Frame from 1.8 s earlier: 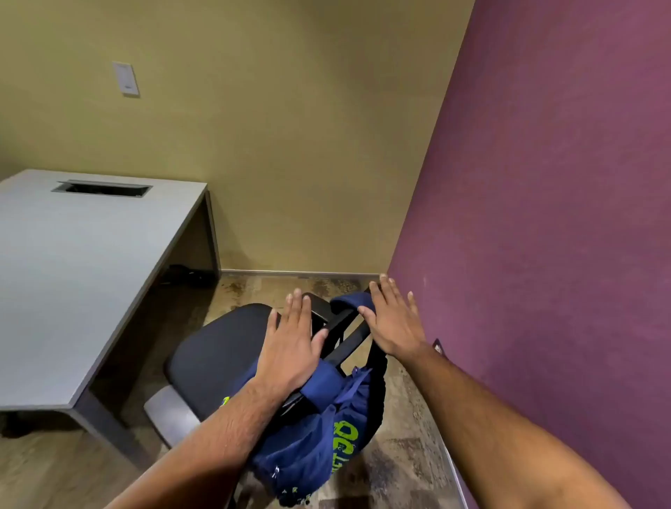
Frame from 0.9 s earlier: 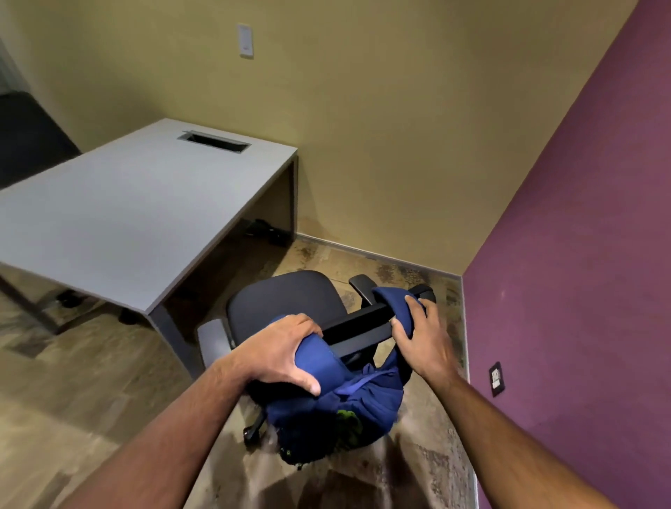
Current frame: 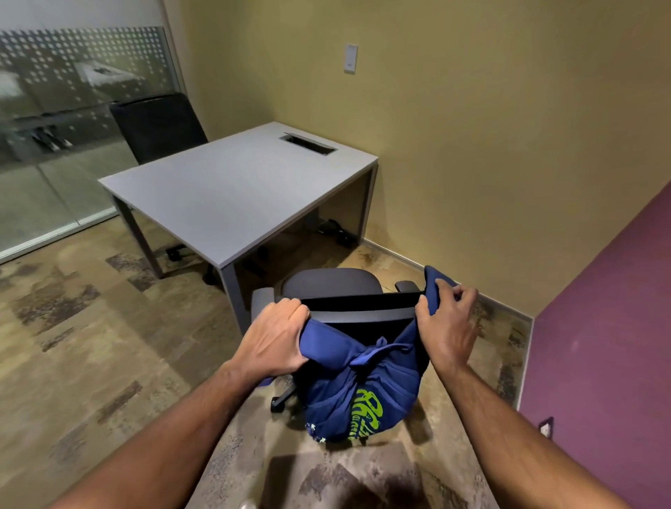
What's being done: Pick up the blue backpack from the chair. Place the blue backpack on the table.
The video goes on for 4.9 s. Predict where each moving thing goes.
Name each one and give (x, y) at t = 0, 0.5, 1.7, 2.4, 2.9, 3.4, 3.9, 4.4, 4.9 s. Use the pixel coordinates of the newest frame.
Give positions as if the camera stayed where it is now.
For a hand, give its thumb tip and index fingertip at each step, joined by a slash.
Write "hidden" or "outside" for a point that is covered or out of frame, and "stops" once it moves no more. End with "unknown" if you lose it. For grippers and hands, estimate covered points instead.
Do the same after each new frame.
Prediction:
blue backpack with green lettering: (362, 386) (388, 425) (341, 454) (362, 456) (387, 474) (439, 456) (511, 408) (540, 348) (535, 279)
left hand: (311, 346)/(303, 327) (370, 351)/(366, 325) (301, 355)/(325, 318) (365, 426)/(349, 357) (376, 397)/(384, 391) (454, 389)/(457, 388) (501, 343)/(505, 341) (526, 292)/(529, 290) (515, 237)/(516, 238)
right hand: (425, 301)/(440, 286) (464, 300)/(475, 293) (384, 403)/(382, 402) (420, 413)/(403, 416) (443, 442)/(444, 439) (527, 453)/(525, 445) (594, 388)/(572, 376) (604, 315)/(588, 308) (581, 245)/(569, 243)

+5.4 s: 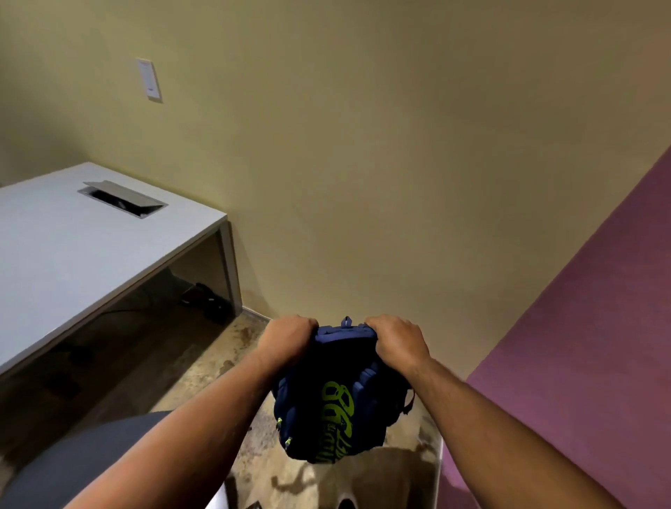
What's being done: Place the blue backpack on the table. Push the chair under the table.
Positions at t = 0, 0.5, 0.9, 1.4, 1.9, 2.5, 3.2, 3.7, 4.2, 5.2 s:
blue backpack with green lettering: (341, 397) (302, 326) (262, 281) (210, 204) (172, 171) (159, 168) (174, 189) (167, 185) (162, 177) (157, 168)
left hand: (306, 336)/(309, 334) (269, 272)/(271, 271) (218, 218)/(214, 217) (155, 126)/(150, 127) (98, 70)/(99, 64) (112, 75)/(120, 70) (149, 107)/(133, 92) (134, 110)/(121, 95) (129, 125)/(115, 108) (151, 180)/(133, 157)
right hand: (386, 336)/(371, 334) (322, 251)/(314, 255) (270, 202)/(262, 203) (211, 120)/(205, 121) (154, 59)/(152, 61) (153, 77)/(158, 82) (169, 111)/(173, 97) (158, 108)/(169, 93) (158, 111)/(166, 94) (183, 160)/(187, 143)

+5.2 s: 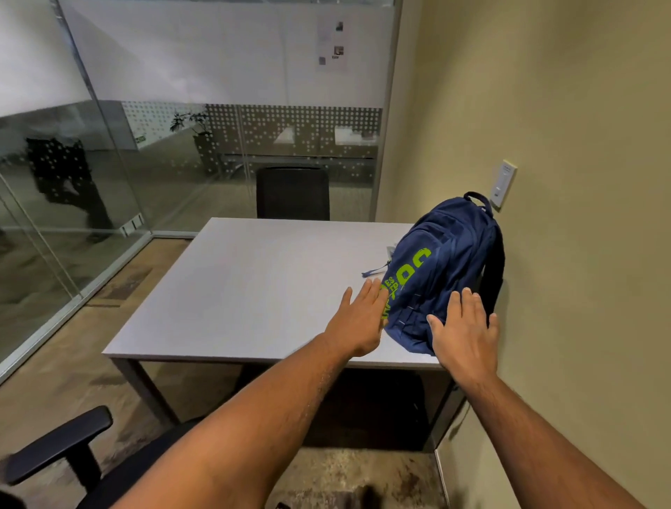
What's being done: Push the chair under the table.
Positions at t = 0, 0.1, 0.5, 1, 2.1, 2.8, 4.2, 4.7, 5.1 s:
black office chair with armrests: (131, 472) (131, 472) (131, 472) (131, 472) (131, 472) (131, 472) outside outside outside
left hand: (380, 317)/(383, 283) (376, 325)/(377, 291) (343, 389)/(354, 347) (324, 477)/(342, 417) outside outside outside outside outside
right hand: (432, 316)/(460, 295) (426, 326)/(455, 304) (390, 407)/(433, 383) outside/(427, 505) outside outside outside outside outside

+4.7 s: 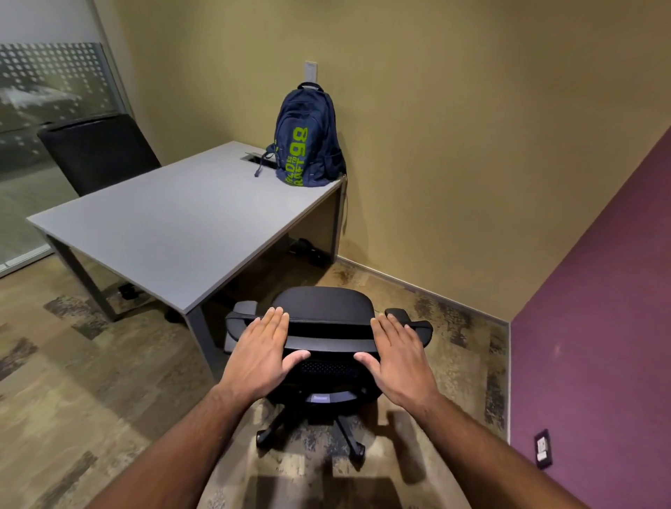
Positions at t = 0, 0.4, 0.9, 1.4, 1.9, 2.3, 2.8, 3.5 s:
black office chair with armrests: (325, 352) (357, 311) (379, 272) (382, 243) (376, 220) (367, 201) (346, 189) (330, 185)
left hand: (307, 348)/(285, 311) (340, 309)/(312, 283) (371, 269)/(338, 255) (381, 240)/(348, 237) (373, 213)/(343, 212) (365, 197)/(337, 200) (342, 187)/(318, 194) (323, 183)/(299, 189)
right hand: (359, 348)/(375, 316) (385, 305)/(390, 279) (405, 261)/(400, 242) (405, 229)/(395, 215) (393, 201)/(379, 192) (378, 186)/(364, 178) (355, 172)/(340, 166) (336, 169)/(323, 164)

